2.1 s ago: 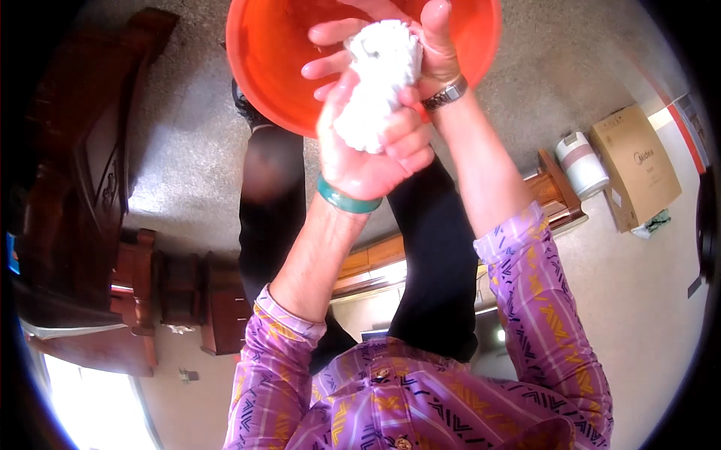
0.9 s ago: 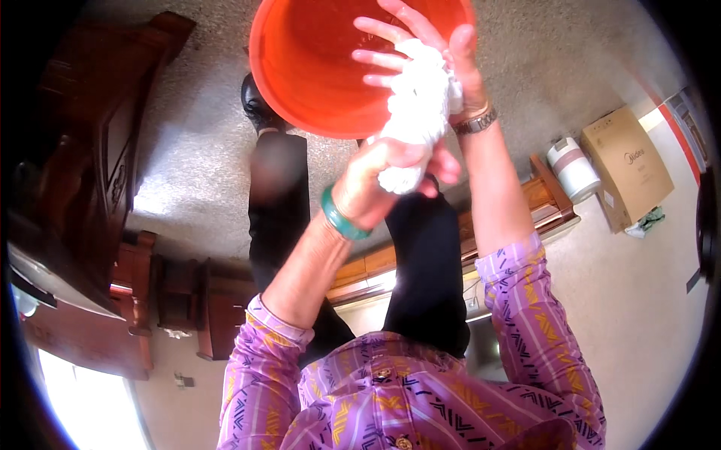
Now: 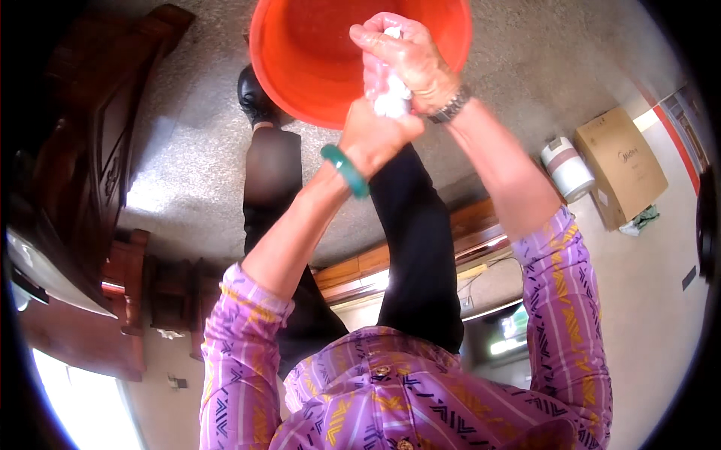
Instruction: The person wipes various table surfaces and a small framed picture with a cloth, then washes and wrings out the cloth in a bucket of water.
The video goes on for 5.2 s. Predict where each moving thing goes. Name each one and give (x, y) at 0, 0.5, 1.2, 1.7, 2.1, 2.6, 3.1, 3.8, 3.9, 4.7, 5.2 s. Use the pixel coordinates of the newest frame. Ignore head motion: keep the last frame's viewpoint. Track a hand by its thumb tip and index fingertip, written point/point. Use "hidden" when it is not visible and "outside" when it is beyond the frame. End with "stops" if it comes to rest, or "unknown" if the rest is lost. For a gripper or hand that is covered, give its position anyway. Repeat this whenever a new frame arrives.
white cloth: (393, 92) (392, 90) (426, 197) (417, 120) (393, 80) (468, 172) (377, 333) outside outside (192, 437) (163, 446)
left hand: (416, 120)/(406, 118) (409, 114)/(394, 88) (392, 161)/(474, 186) (430, 138)/(415, 125) (402, 95)/(380, 81) (456, 195)/(466, 176) (361, 394)/(337, 309) outside outside (183, 443)/(180, 430) (160, 415)/(156, 402)
right hand: (353, 34)/(364, 42) (404, 24)/(394, 42) (492, 102)/(387, 71) (414, 37)/(407, 59) (413, 30)/(407, 44) (509, 89)/(460, 98) (425, 333)/(388, 236) outside outside (187, 444)/(161, 424) outside

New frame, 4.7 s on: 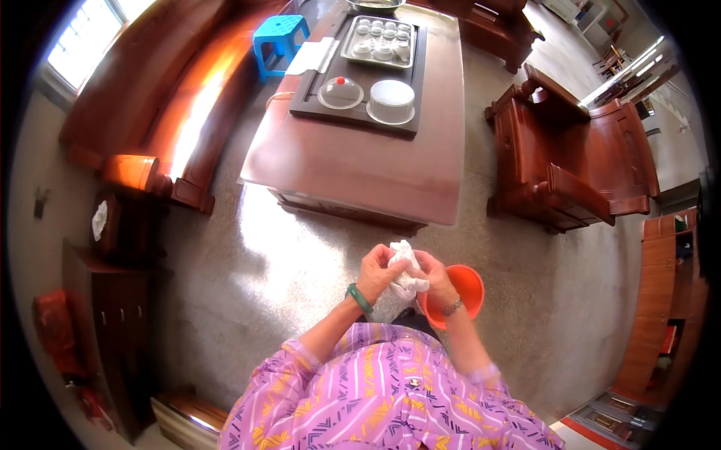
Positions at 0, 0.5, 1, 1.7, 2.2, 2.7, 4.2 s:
white cloth: (406, 271) (401, 240) (464, 234) (427, 225) (420, 218) (423, 229) (341, 161)
left hand: (406, 261)/(395, 261) (366, 242)/(358, 241) (358, 244)/(355, 247) (420, 245)/(407, 214) (425, 234)/(406, 210) (417, 229)/(413, 219) (217, 226)/(220, 228)
right hand: (411, 265)/(409, 250) (417, 231)/(417, 213) (470, 222)/(471, 210) (440, 215)/(435, 193) (441, 218)/(415, 226) (440, 215)/(430, 206) (343, 152)/(349, 149)

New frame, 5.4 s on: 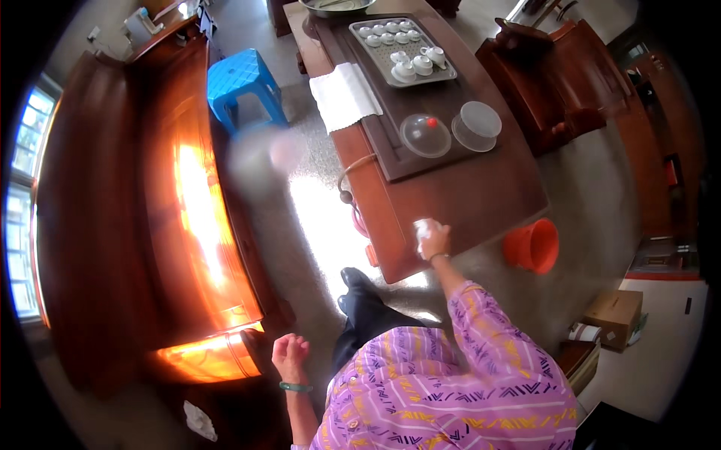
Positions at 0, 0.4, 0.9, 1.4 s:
white cloth: (424, 233) (436, 226) (430, 236) (403, 226)
left hand: (291, 337)/(293, 336) (278, 282)/(279, 282) (278, 182)/(278, 186) (329, 114)/(328, 113)
right hand: (425, 238)/(428, 221) (430, 234)/(444, 218) (422, 239)/(440, 231) (392, 229)/(416, 224)

